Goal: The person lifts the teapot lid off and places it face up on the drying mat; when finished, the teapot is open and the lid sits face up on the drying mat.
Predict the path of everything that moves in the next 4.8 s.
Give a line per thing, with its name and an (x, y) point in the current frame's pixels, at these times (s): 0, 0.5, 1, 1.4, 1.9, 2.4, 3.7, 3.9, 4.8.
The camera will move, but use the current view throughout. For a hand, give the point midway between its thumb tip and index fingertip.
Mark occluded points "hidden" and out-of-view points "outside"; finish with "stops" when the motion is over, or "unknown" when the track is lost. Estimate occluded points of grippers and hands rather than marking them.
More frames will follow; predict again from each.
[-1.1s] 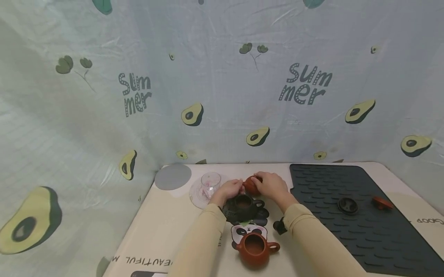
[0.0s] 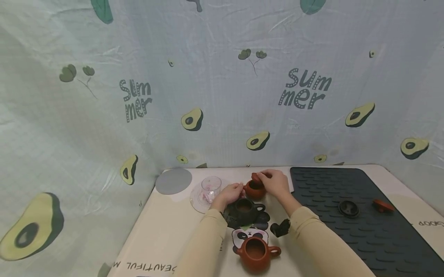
small red clay teapot lid: (257, 178) (265, 180) (272, 181) (274, 184) (278, 186) (284, 185) (300, 190) (305, 191) (313, 196)
right hand: (257, 174) (264, 176) (270, 177) (273, 177) (276, 179) (281, 179) (295, 188) (297, 192) (303, 196)

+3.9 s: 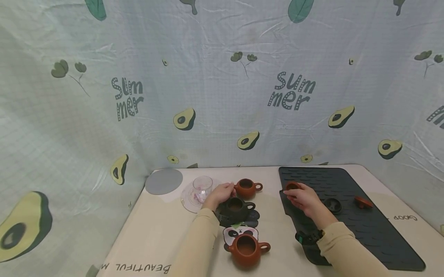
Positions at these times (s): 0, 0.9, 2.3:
small red clay teapot lid: (293, 187) (300, 191) (312, 202)
right hand: (286, 188) (291, 191) (305, 201)

